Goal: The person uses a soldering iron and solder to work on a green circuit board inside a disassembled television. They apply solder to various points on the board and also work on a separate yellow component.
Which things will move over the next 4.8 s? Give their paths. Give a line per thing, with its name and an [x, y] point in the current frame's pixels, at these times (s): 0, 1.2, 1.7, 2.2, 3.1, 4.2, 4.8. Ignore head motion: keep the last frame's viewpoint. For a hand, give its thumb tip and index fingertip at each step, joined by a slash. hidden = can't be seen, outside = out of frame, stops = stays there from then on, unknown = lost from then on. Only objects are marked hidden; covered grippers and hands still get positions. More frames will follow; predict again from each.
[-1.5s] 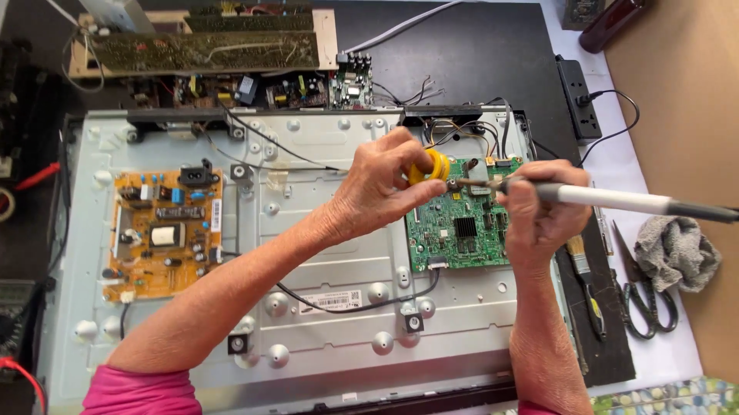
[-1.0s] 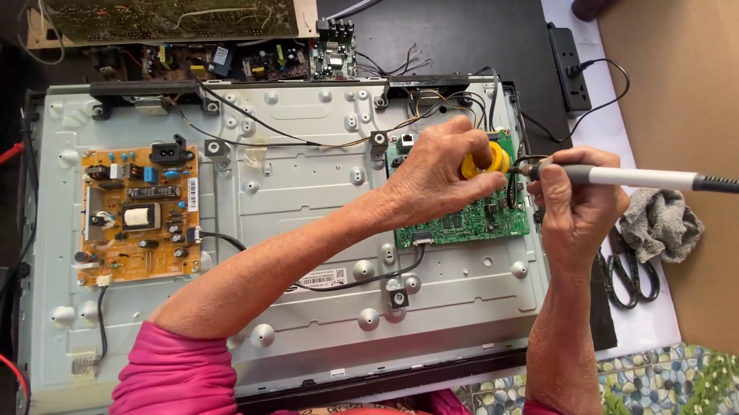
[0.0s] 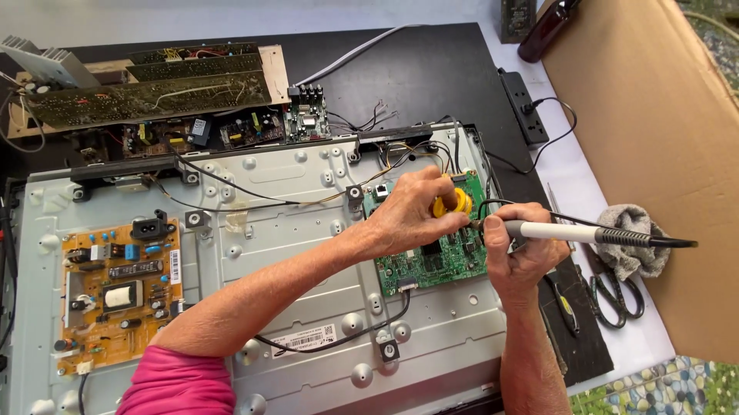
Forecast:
white and grey soldering iron: [543, 231] [511, 226] stops
yellow solder spool: [454, 204] [431, 202] stops
left hand: [465, 217]/[451, 212] [443, 215]/[430, 206] stops
right hand: [492, 213]/[498, 218] [464, 212]/[475, 211] stops

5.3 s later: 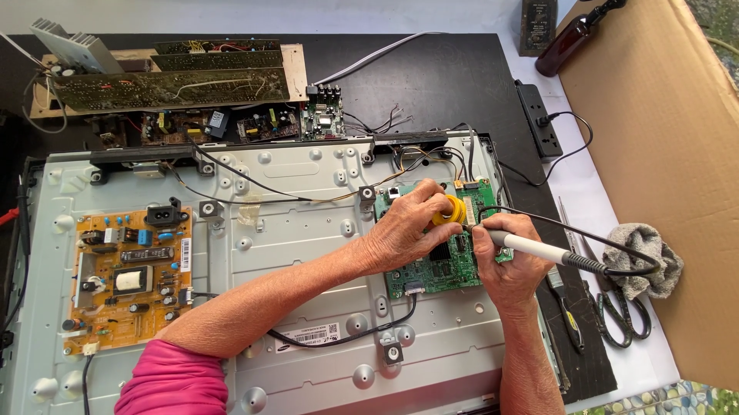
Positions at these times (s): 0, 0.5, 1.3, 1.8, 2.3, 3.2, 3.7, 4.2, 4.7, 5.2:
left hand: [461, 225]/[449, 215] [461, 225]/[449, 215] [460, 225]/[449, 214] [461, 224]/[449, 214] [460, 224]/[448, 215] [460, 225]/[448, 216] [455, 233]/[445, 218] [456, 239]/[446, 222] [461, 239]/[454, 221] [463, 241]/[457, 222]
right hand: [475, 225]/[487, 225] [477, 226]/[489, 227] [478, 225]/[489, 226] [480, 225]/[489, 226] [480, 224]/[489, 226] [478, 225]/[488, 227] [484, 224]/[486, 229] [482, 220]/[488, 227] [502, 222]/[503, 224] [501, 223]/[505, 220]

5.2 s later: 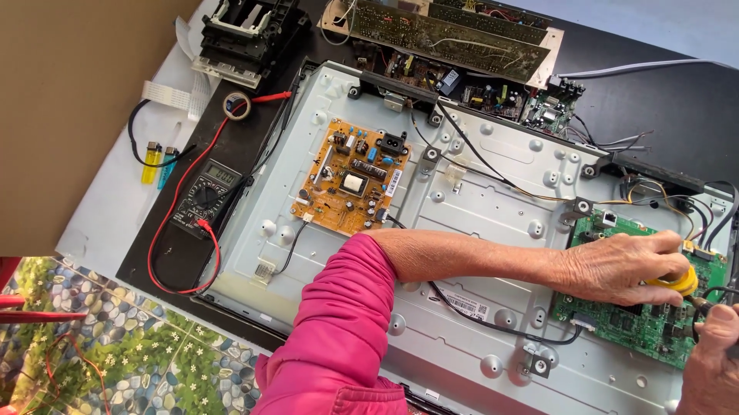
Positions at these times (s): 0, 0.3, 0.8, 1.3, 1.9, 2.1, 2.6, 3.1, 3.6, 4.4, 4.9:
white and grey soldering iron: [734, 329] outside outside outside outside [726, 324] [575, 220] [587, 209] [530, 215] [546, 239] [534, 244]
yellow solder spool: [676, 280] [685, 288] [677, 271] [685, 276] [610, 217] [524, 175] [450, 167] [432, 189] [456, 201] [481, 250] [482, 268]
left hand: [676, 301]/[677, 279] [688, 309]/[680, 287] [688, 291]/[668, 274] [694, 299]/[672, 279] [623, 247]/[601, 226] [537, 197]/[521, 185] [456, 183]/[448, 179] [434, 195]/[438, 192] [454, 201]/[463, 200] [473, 260]/[494, 235] [473, 290]/[491, 253]
right hand: [724, 308]/[727, 307] [733, 320]/[737, 326] [724, 306]/[737, 312] [727, 305]/[737, 312] [700, 304]/[707, 305] [653, 283]/[666, 281] [510, 206]/[522, 195] [530, 219]/[518, 227] [490, 227]/[488, 227] [506, 239]/[512, 252] [502, 246]/[506, 257]

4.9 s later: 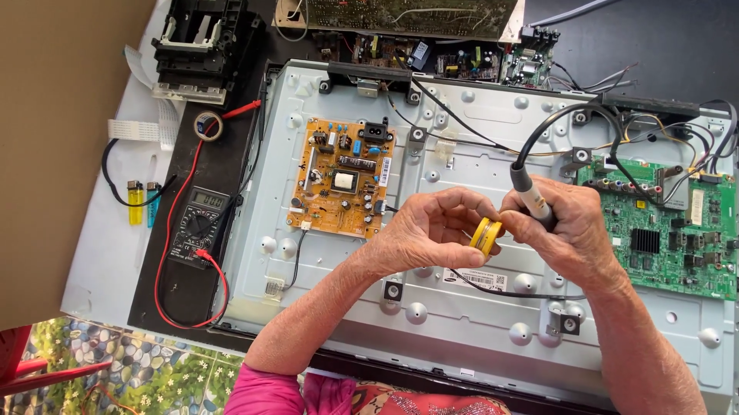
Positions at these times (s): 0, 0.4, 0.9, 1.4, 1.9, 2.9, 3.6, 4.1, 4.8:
yellow solder spool: [486, 237] [484, 227] [482, 216] [472, 214] [467, 218] [472, 208] [477, 207] [469, 204] [471, 207]
left hand: [481, 262]/[493, 221] [478, 248]/[503, 209] [474, 223]/[498, 201] [474, 232]/[484, 196] [472, 243]/[475, 197] [490, 231]/[483, 192] [486, 219]/[479, 192] [466, 210]/[468, 192] [467, 226]/[471, 207]
right hand: [502, 210]/[508, 220] [508, 200]/[518, 215] [505, 196]/[512, 211] [508, 197]/[512, 211] [494, 203]/[503, 214] [498, 201]/[507, 206] [477, 205]/[489, 191] [489, 204]/[492, 203] [505, 203]/[498, 207]

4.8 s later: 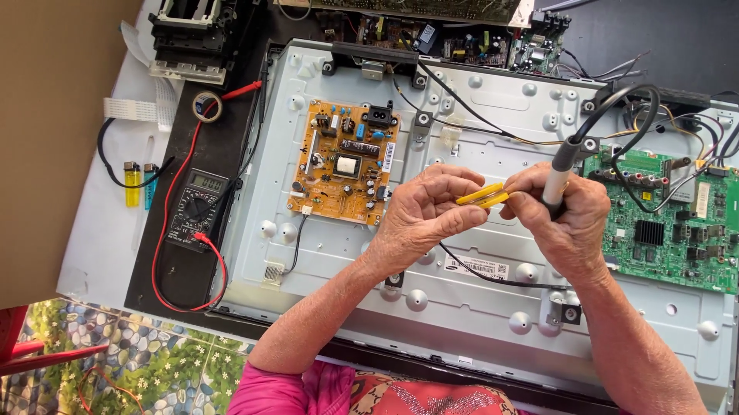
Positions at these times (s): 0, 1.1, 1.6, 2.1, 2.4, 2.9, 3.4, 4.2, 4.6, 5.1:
white and grey soldering iron: [555, 186] [543, 200] [553, 196] [543, 212] [594, 197] [605, 193] [506, 202] [493, 196] [494, 200] [483, 220]
yellow solder spool: [483, 197] [470, 219] [480, 228] [469, 223] [428, 212] [343, 185] [340, 231] [350, 231] [363, 225] [370, 213]
left hand: [479, 217]/[482, 198] [468, 234]/[478, 228] [461, 239]/[486, 232] [455, 237]/[467, 225] [417, 221]/[430, 214] [332, 193]/[350, 192] [331, 237]/[347, 237] [346, 238]/[357, 242] [358, 233]/[364, 235] [370, 216]/[368, 219]
right hand: [516, 194]/[509, 198] [504, 195]/[508, 201] [515, 198]/[516, 208] [506, 202]/[511, 220] [543, 195]/[534, 206] [568, 216]/[526, 171] [443, 223]/[446, 202] [430, 207]/[437, 192] [430, 207]/[438, 194] [426, 215]/[429, 204]

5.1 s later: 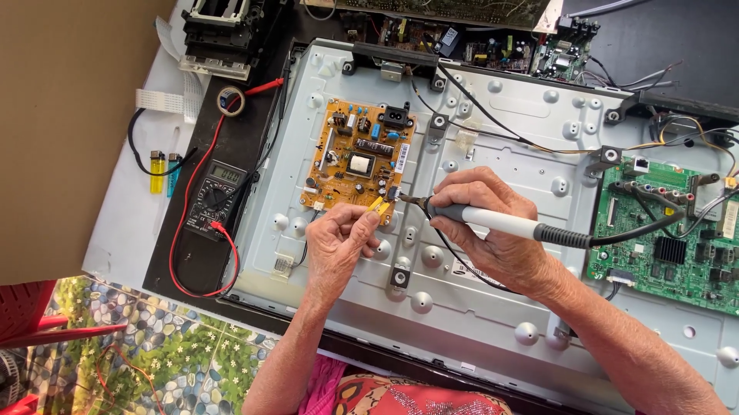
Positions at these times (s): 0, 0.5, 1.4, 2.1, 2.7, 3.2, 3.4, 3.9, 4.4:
white and grey soldering iron: [490, 219] [484, 224] [482, 228] [479, 229] [477, 223] stops

